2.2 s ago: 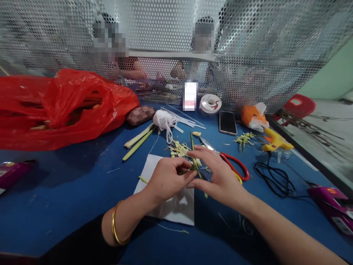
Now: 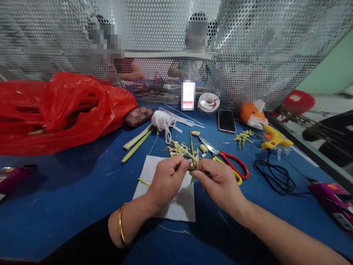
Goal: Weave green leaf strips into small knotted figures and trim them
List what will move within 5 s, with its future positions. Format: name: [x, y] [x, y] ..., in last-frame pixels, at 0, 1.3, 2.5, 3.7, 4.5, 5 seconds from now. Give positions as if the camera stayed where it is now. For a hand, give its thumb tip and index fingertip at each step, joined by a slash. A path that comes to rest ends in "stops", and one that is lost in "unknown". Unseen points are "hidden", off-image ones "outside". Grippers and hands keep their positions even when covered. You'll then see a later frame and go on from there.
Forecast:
left hand: [189, 161]/[181, 176] [192, 164]/[191, 167] [198, 166]/[187, 180] [199, 167]/[188, 185] [195, 160]/[185, 180] [192, 157]/[190, 177]
right hand: [193, 171]/[204, 185] [190, 168]/[190, 162] [193, 171]/[198, 183] [193, 170]/[203, 187] [191, 173]/[198, 181] [194, 165]/[199, 181]

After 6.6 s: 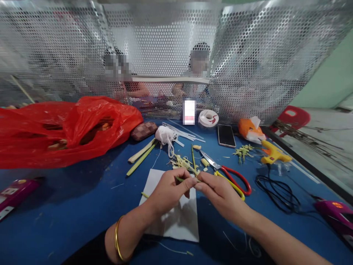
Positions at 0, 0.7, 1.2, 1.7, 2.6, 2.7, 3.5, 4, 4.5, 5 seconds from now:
woven green leaf figure: [195, 179] [196, 176] [197, 176] [196, 187] [195, 181] [195, 181] [194, 179] [195, 176] [193, 180] [197, 177]
left hand: [198, 178]/[191, 189] [199, 177]/[189, 193] [190, 168]/[190, 189] [193, 174]/[183, 195] [189, 170]/[181, 191] [190, 172]/[182, 193] [190, 170]/[182, 190] [187, 166]/[189, 186] [194, 176]/[191, 181] [197, 175]/[197, 177]
right hand: [194, 182]/[202, 193] [195, 183]/[205, 198] [201, 172]/[206, 189] [203, 183]/[209, 200] [200, 177]/[207, 194] [199, 180]/[208, 197] [199, 176]/[207, 194] [200, 179]/[210, 194] [197, 184]/[200, 194] [199, 183]/[201, 193]

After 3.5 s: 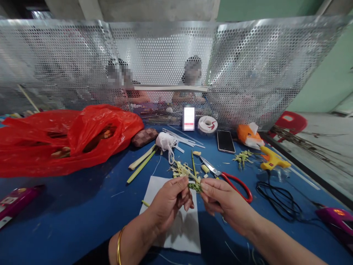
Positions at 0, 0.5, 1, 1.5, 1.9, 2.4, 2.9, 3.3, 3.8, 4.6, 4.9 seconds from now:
woven green leaf figure: [195, 186] [196, 183] [194, 187] [198, 184] [197, 182] [206, 171] [194, 187] [193, 187] [198, 185] [198, 189] [196, 187]
left hand: [191, 177]/[184, 198] [188, 173]/[190, 194] [195, 183]/[193, 188] [198, 182]/[198, 184] [192, 176]/[195, 184] [193, 177]/[191, 191] [191, 178]/[185, 201] [192, 177]/[185, 199] [198, 181]/[191, 204] [200, 183]/[193, 203] [196, 181]/[195, 191]
right hand: [200, 184]/[209, 202] [202, 187]/[211, 202] [198, 191]/[201, 202] [200, 190]/[202, 201] [200, 182]/[206, 198] [209, 170]/[213, 183] [198, 185]/[205, 203] [197, 184]/[205, 203] [199, 196]/[203, 209] [201, 194]/[204, 207] [200, 193]/[203, 202]

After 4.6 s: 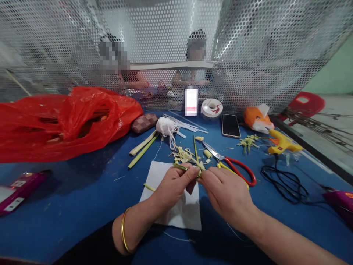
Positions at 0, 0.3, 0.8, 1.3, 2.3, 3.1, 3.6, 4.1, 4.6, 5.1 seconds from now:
woven green leaf figure: [199, 173] [197, 171] [192, 175] [195, 171] [200, 169] [197, 173] [196, 174] [193, 185] [191, 184] [193, 182]
left hand: [200, 167]/[193, 187] [196, 165]/[195, 175] [193, 165]/[191, 173] [192, 161]/[194, 162] [206, 173]/[206, 182] [203, 170]/[199, 166] [198, 171]/[195, 168] [198, 170]/[195, 168] [196, 170]/[193, 168] [193, 165]/[189, 166]
right hand: [201, 178]/[204, 190] [200, 177]/[203, 185] [198, 178]/[201, 190] [204, 187]/[197, 170] [203, 159]/[202, 168] [200, 168]/[201, 169] [198, 169]/[201, 170] [198, 173]/[199, 176] [195, 172]/[196, 178] [196, 171]/[199, 175]

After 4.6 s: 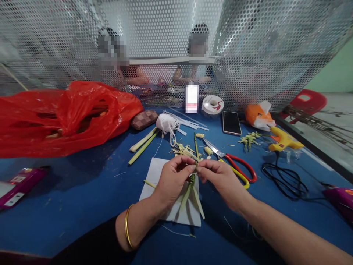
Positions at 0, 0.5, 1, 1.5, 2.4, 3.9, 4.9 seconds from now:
woven green leaf figure: [192, 180] [193, 178] [194, 178] [196, 181] [196, 179] [195, 168] [201, 168]
left hand: [197, 167]/[194, 165] [194, 162]/[190, 163] [196, 168]/[194, 168] [198, 170]/[195, 168] [205, 171]/[200, 173] [199, 167]/[196, 172] [205, 172]/[201, 177]
right hand: [196, 168]/[197, 175] [197, 167]/[200, 171] [197, 168]/[199, 172] [195, 165]/[200, 173] [197, 163]/[201, 170] [198, 160]/[201, 172] [205, 155]/[202, 166]

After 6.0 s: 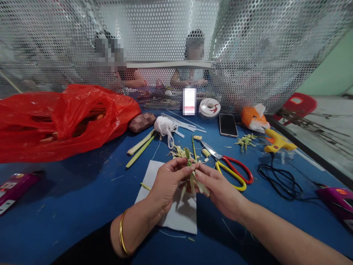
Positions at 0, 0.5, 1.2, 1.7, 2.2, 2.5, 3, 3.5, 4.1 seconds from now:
woven green leaf figure: [191, 172] [194, 165] [194, 165] [197, 166] [198, 172] [202, 171] [230, 182] stops
wide pale yellow-green leaf: [141, 143] [141, 143] [141, 143] [141, 143] [133, 137] [155, 124] [228, 149] [225, 156] [219, 153]
left hand: [197, 167]/[190, 163] [198, 166]/[194, 176] [196, 166]/[195, 169] [145, 140]/[146, 137] [125, 145]/[126, 148] [147, 142]/[150, 146] [212, 170]/[204, 170] [200, 164]/[199, 172] [200, 166]/[194, 170]
right hand: [193, 171]/[190, 173] [191, 172]/[196, 189] [195, 172]/[196, 185] [202, 164]/[201, 165] [199, 164]/[198, 161] [201, 165]/[196, 163] [209, 154]/[205, 159] [205, 160]/[203, 165] [203, 164]/[204, 167]

